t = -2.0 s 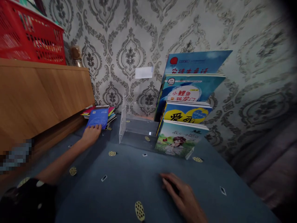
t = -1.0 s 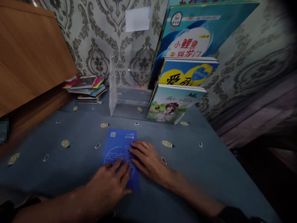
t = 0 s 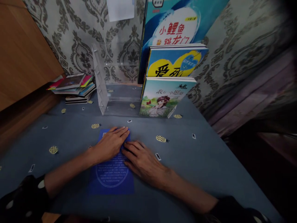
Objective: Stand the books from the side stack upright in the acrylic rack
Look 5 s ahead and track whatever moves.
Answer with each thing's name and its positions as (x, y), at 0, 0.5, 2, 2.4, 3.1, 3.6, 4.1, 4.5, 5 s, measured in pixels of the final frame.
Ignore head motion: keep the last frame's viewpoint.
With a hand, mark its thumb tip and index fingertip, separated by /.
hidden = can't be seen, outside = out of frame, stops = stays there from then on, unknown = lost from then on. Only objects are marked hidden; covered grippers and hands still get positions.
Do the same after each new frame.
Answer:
blue notice booklet: (113, 160) (112, 158) (113, 158) (113, 159) (108, 180) (104, 187) (126, 136) (127, 125) (135, 122)
left hand: (118, 141)/(129, 133) (117, 145)/(130, 140) (99, 144)/(107, 135) (100, 144)/(108, 135) (99, 157)/(108, 146) (98, 169)/(109, 155) (89, 141)/(103, 137) (107, 137)/(113, 136) (120, 131)/(120, 133)
right hand: (124, 162)/(119, 153) (124, 162)/(124, 149) outside/(92, 192) (120, 169)/(117, 146) (133, 222)/(120, 172) (114, 207)/(110, 194) (141, 146)/(143, 163) (146, 127)/(145, 133) (150, 128)/(144, 127)

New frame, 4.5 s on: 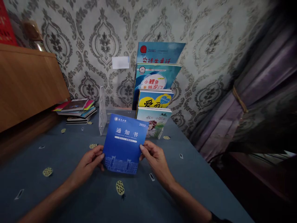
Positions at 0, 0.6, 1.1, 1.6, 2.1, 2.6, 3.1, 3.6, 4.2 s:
blue notice booklet: (124, 144) (130, 142) (152, 111) (150, 117) (150, 124) (149, 125) (150, 125) stops
left hand: (108, 153)/(112, 154) (118, 150)/(117, 152) (137, 117)/(136, 120) (137, 122)/(136, 126) (136, 124)/(136, 127) (136, 123)/(135, 124) (137, 123)/(135, 116) (140, 118)/(143, 106) (111, 118)/(114, 112)
right hand: (139, 145)/(139, 151) (143, 147)/(138, 147) (165, 116)/(161, 117) (163, 122)/(161, 124) (163, 130)/(162, 131) (164, 128)/(162, 123) (164, 128)/(162, 124) (168, 119)/(163, 106) (164, 117)/(164, 105)

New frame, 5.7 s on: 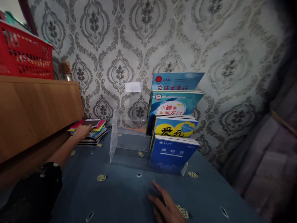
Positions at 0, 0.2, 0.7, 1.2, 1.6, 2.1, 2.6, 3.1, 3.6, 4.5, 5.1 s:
paperback with blue-purple cartoon cover and brown back: (90, 124) (89, 126) (84, 135) (81, 186) (81, 193) outside outside outside outside outside outside
left hand: (91, 129)/(90, 130) (89, 130)/(87, 131) (81, 148)/(80, 150) (80, 189)/(83, 183) (86, 176)/(88, 165) (120, 213)/(120, 189) (129, 216)/(130, 190) outside/(153, 198) (148, 215)/(149, 194) outside (120, 202)/(131, 195)
right hand: (157, 208)/(147, 197) (157, 209)/(148, 198) (156, 213)/(147, 202) (152, 214)/(144, 206) (153, 215)/(144, 209) (152, 217)/(144, 214) (151, 217)/(148, 216) (153, 218)/(148, 215) (154, 214)/(148, 212) (153, 218)/(144, 204) (152, 220)/(143, 207)

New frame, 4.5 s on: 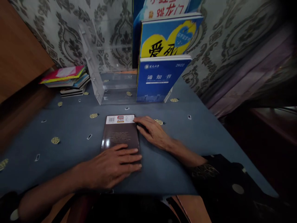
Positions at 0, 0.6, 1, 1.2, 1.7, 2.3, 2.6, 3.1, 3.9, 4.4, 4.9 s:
paperback with blue-purple cartoon cover and brown back: (121, 141) (121, 145) (118, 138) (121, 137) (121, 142) (120, 142) (120, 143) (119, 143) (122, 171) (116, 128) (121, 142)
left hand: (129, 172)/(142, 168) (112, 125)/(121, 119) (106, 120)/(115, 115) (106, 120)/(115, 116) (106, 122)/(115, 117) (108, 124)/(113, 119) (106, 125)/(113, 119) (102, 149)/(111, 141) (98, 205)/(106, 186) (77, 121)/(87, 119) (103, 124)/(104, 122)
right hand: (138, 126)/(131, 121) (137, 128)/(131, 123) (115, 134)/(110, 126) (106, 144)/(100, 133) (106, 175)/(94, 169) (128, 133)/(123, 124) (129, 129)/(126, 118) (129, 130)/(125, 119) (141, 149)/(130, 137) (136, 137)/(135, 140) (139, 139)/(144, 147)

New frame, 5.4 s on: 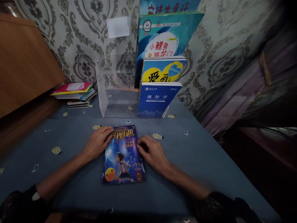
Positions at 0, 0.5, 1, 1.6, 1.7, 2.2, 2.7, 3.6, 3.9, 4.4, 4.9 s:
paperback with blue-purple cartoon cover and brown back: (123, 154) (123, 155) (123, 155) (123, 153) (123, 153) (123, 150) (120, 149) (119, 143) (118, 148) (116, 146) (117, 145)
left hand: (112, 135)/(115, 131) (124, 132)/(131, 130) (128, 132)/(136, 128) (129, 139)/(138, 137) (129, 142)/(138, 140) (131, 179)/(144, 177) (120, 180)/(137, 178) (97, 174)/(105, 167) (101, 176)/(106, 163) (102, 146)/(102, 142) (134, 155)/(133, 146)
right hand: (139, 145)/(137, 148) (139, 145)/(137, 147) (139, 145)/(136, 146) (140, 145)/(137, 145) (141, 144)/(138, 144) (139, 145)/(134, 140) (131, 139)/(129, 129) (100, 165)/(93, 155) (122, 134)/(119, 126) (137, 138)/(135, 143) (140, 138)/(139, 145)

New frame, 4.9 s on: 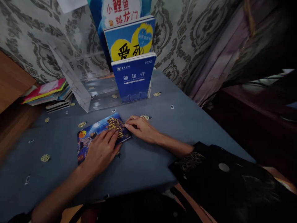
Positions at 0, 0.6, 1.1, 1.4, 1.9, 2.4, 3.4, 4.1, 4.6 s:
paperback with blue-purple cartoon cover and brown back: (102, 138) (102, 136) (101, 135) (102, 135) (105, 135) (103, 136) (106, 137) (106, 138) (108, 136)
left hand: (121, 142)/(120, 134) (120, 137)/(119, 131) (120, 137)/(119, 132) (106, 137)/(106, 131) (105, 156)/(102, 144) (112, 157)/(115, 149) (117, 128)/(122, 120) (105, 122)/(106, 114) (99, 121)/(100, 116)
right hand: (125, 125)/(125, 131) (125, 125)/(127, 132) (126, 126)/(127, 132) (125, 134)/(122, 138) (122, 121)/(116, 118) (115, 140)/(114, 128) (114, 160)/(116, 124) (112, 141)/(113, 113) (113, 134)/(113, 113)

